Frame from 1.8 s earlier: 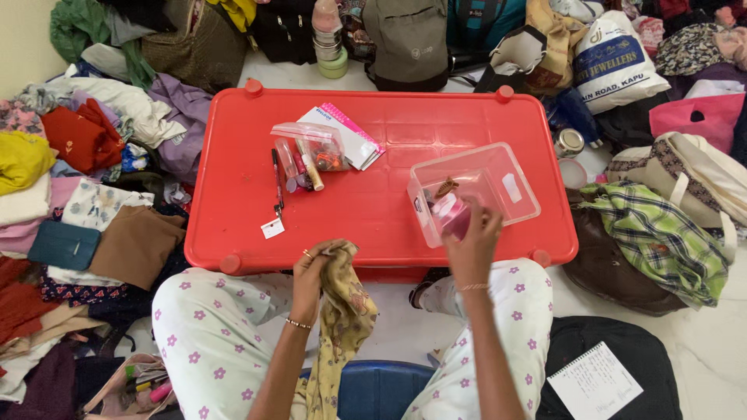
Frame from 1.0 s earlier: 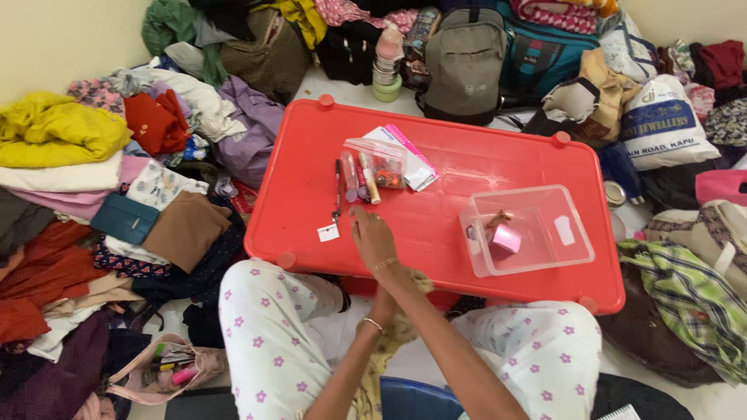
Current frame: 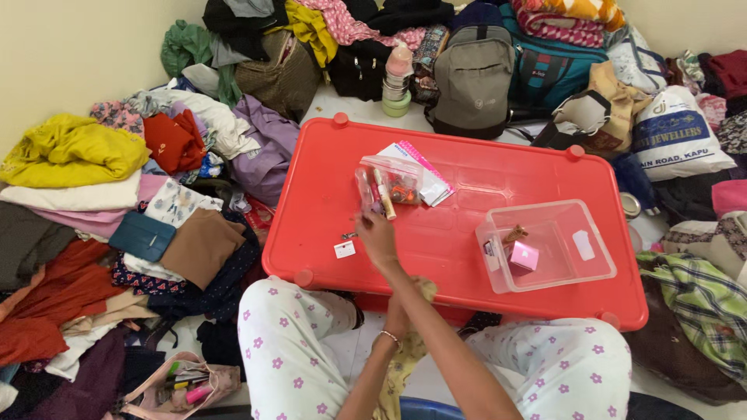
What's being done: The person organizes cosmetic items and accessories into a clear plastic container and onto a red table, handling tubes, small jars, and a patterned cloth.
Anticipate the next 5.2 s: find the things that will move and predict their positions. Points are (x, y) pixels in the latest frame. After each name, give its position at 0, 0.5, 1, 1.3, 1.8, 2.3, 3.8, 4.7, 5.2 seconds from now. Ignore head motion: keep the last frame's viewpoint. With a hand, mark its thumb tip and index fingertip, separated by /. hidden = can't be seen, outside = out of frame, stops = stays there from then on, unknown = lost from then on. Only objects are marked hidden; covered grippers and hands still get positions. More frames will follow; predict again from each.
yellow patterned cloth: (403, 356) (395, 323) (399, 342) (408, 348) (422, 351) (418, 348) (403, 360) (407, 363) (411, 362)
dark cosmetic pencil: (361, 198) (440, 276) (413, 296) (415, 265) (437, 259) (416, 242) (486, 272) (467, 280) (462, 289)
left hand: (412, 282)/(427, 279) (374, 266)/(377, 252) (388, 267)/(401, 268) (405, 278)/(420, 285) (425, 284)/(437, 293) (403, 270)/(415, 276) (423, 284)/(432, 303) (439, 288)/(439, 299) (438, 293)/(449, 307)
right hand: (358, 217)/(359, 213) (444, 304)/(433, 306) (416, 309)/(405, 315) (421, 301)/(410, 299) (424, 315)/(449, 268) (454, 304)/(453, 279) (487, 272)/(483, 267) (486, 276)/(475, 264) (468, 282)/(468, 280)

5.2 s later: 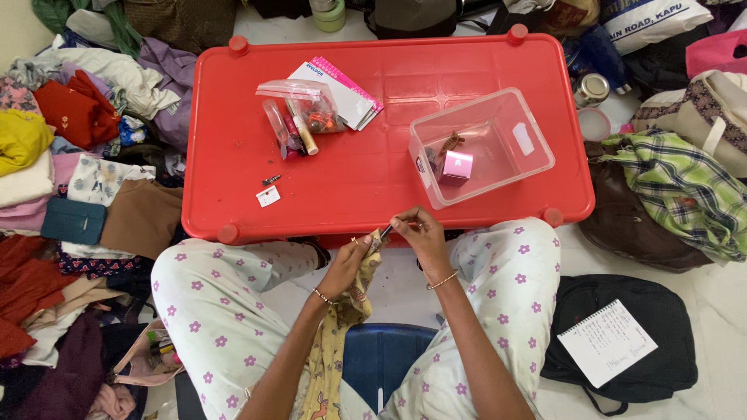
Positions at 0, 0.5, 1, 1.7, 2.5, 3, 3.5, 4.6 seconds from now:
yellow patterned cloth: (345, 313) (353, 298) (347, 298) (345, 304) (349, 298) (353, 313) (340, 330) (299, 303)
dark cosmetic pencil: (384, 232) hidden hidden (334, 222) (340, 218) (381, 237) (519, 196) (475, 160)
left hand: (368, 239)/(384, 251) (354, 230)/(373, 244) (335, 219)/(344, 221) (327, 218)/(342, 235) (333, 221)/(348, 239) (371, 247)/(379, 260) (363, 281)/(365, 296) (269, 211)/(254, 203)
right hand: (394, 223)/(395, 221) (375, 239)/(374, 228) (349, 280)/(351, 253) (348, 303)/(358, 276) (359, 298)/(361, 269) (378, 291)/(389, 248) (528, 200)/(519, 194) (405, 276)/(399, 271)

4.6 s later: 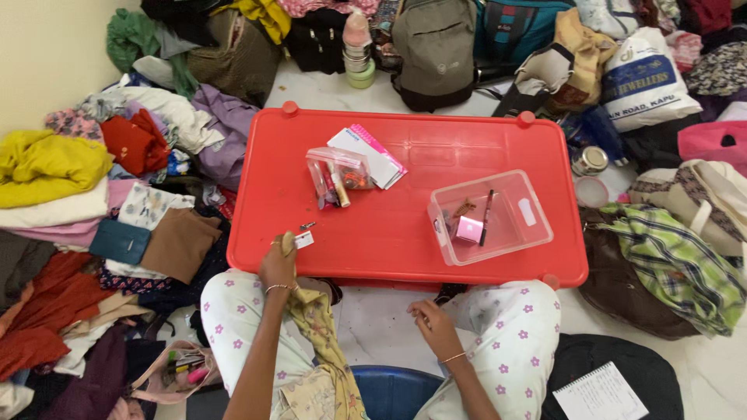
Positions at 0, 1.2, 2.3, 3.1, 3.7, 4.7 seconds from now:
yellow patterned cloth: (315, 333) (342, 402) outside (271, 358) (279, 339) (335, 355)
small white earring card: (303, 239) hidden (495, 203) stops
small metal clip: (307, 225) (307, 225) (307, 225) (307, 225) (305, 224) (391, 286)
left hand: (295, 245)/(282, 236) (390, 290)/(388, 275) (250, 411)/(265, 383) (285, 315)/(278, 295) (288, 303)/(282, 284) (369, 297)/(369, 282)
right hand: (417, 316)/(412, 310) (412, 260)/(387, 254) (319, 391)/(304, 397) (312, 370)/(312, 372) (313, 225)/(308, 223) (401, 286)/(391, 271)

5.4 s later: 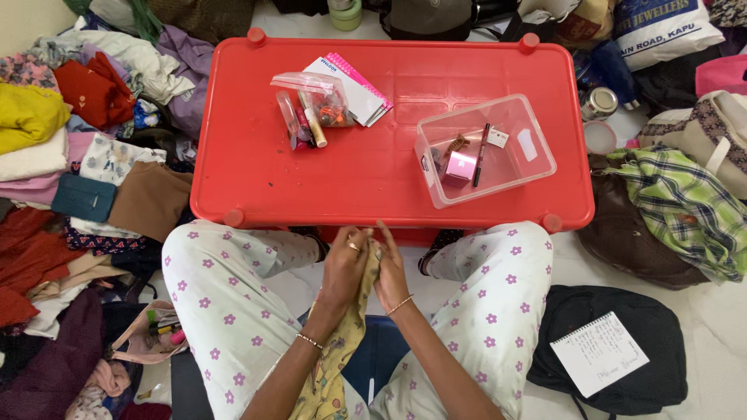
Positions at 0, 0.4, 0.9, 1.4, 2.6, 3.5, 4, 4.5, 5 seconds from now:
yellow patterned cloth: (341, 333) (328, 321) (339, 317) (324, 307) (331, 298) (323, 319) (326, 323) (322, 328) (313, 352)
small metal clip: (371, 236) (369, 237) (369, 236) (467, 182) hidden hidden hidden hidden hidden
small purple jar: (303, 135) (303, 135) (303, 135) (303, 135) (347, 211) (360, 237) (363, 234) (371, 231) (373, 230)
left hand: (369, 244)/(370, 231) (328, 230)/(326, 224) (346, 236)/(356, 233) (316, 227)/(324, 226) (313, 229)/(331, 229) (352, 240)/(352, 230) (345, 239)/(347, 230) (346, 241)/(346, 232) (361, 247)/(353, 237)
right hand: (376, 245)/(378, 220) (381, 235)/(391, 212) (375, 234)/(400, 206) (476, 189)/(495, 167) (360, 206)/(351, 202) (367, 237)/(362, 228) (368, 238)/(366, 226) (378, 236)/(368, 226) (383, 229)/(376, 224)

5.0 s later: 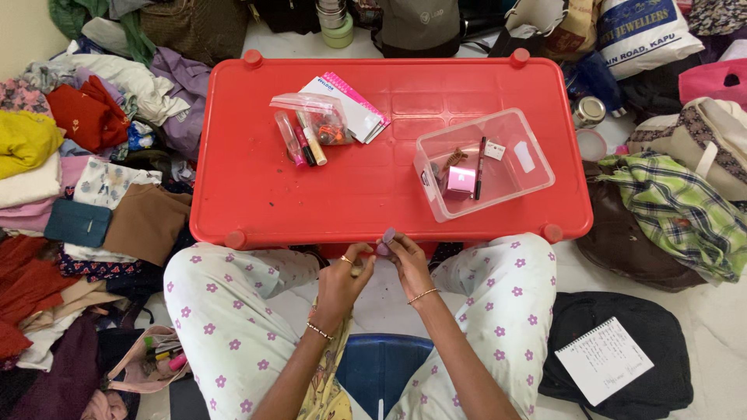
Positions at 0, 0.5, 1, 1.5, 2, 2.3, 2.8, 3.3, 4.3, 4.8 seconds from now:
yellow patterned cloth: (329, 367) (328, 375) (322, 357) (332, 332) (346, 334) (334, 350) (343, 359) (335, 354) (331, 369) (323, 338)
small purple jar: (385, 243) (381, 246) (391, 244) (389, 242) (383, 246) (384, 245) (391, 245) (387, 247) (401, 238) (396, 242)
left hand: (373, 260)/(365, 250) (378, 262)/(372, 250) (378, 300)/(378, 299) (313, 239)/(319, 241) (368, 251)/(362, 234) (354, 258)/(348, 248) (378, 270)/(380, 256) (368, 254)/(357, 249) (382, 303)/(380, 297) (317, 235)/(319, 246)
right hand: (392, 241)/(386, 236) (385, 243)/(380, 243) (397, 239)/(391, 236) (397, 240)/(388, 239) (391, 245)/(382, 239) (395, 241)/(382, 237) (396, 244)/(388, 239) (395, 241)/(385, 238) (409, 235)/(398, 232) (404, 237)/(394, 236)

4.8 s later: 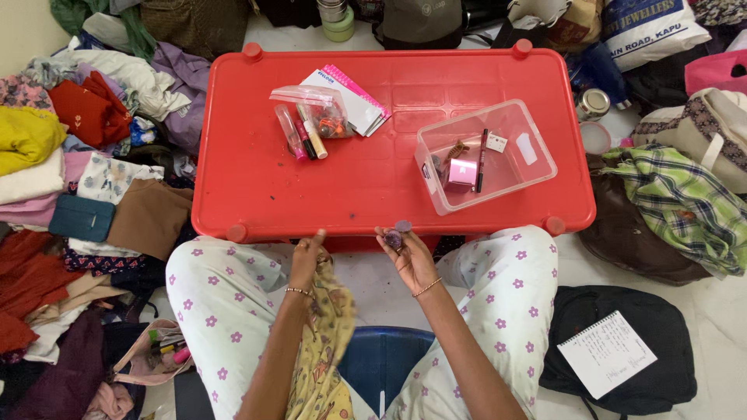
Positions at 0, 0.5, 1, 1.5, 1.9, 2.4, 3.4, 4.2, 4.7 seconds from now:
yellow patterned cloth: (324, 333) (339, 321) (346, 338) (345, 320) (323, 318) (328, 304) (355, 299) (341, 328) (319, 347)
small purple jar: (397, 236) (391, 235) (403, 231) (391, 241) (483, 179) hidden hidden hidden hidden
clear tube with pink cap: (291, 132) (291, 132) (291, 132) (291, 132) (291, 132) (291, 132) (298, 151) (383, 242) (385, 243)
left hand: (318, 229)/(320, 241) (348, 246)/(339, 221) (368, 269)/(371, 259) (351, 250)/(353, 228) (314, 241)/(309, 230) (319, 241)/(313, 231) (349, 240)/(351, 235) (360, 249)/(372, 262) (377, 262)/(367, 239)
right hand: (404, 231)/(395, 230) (396, 232)/(387, 233) (410, 229)/(399, 228) (381, 242)/(390, 230) (478, 181)/(480, 167) (483, 160)/(492, 153) (314, 145)/(320, 134) (408, 217)/(402, 214) (408, 214)/(403, 213)

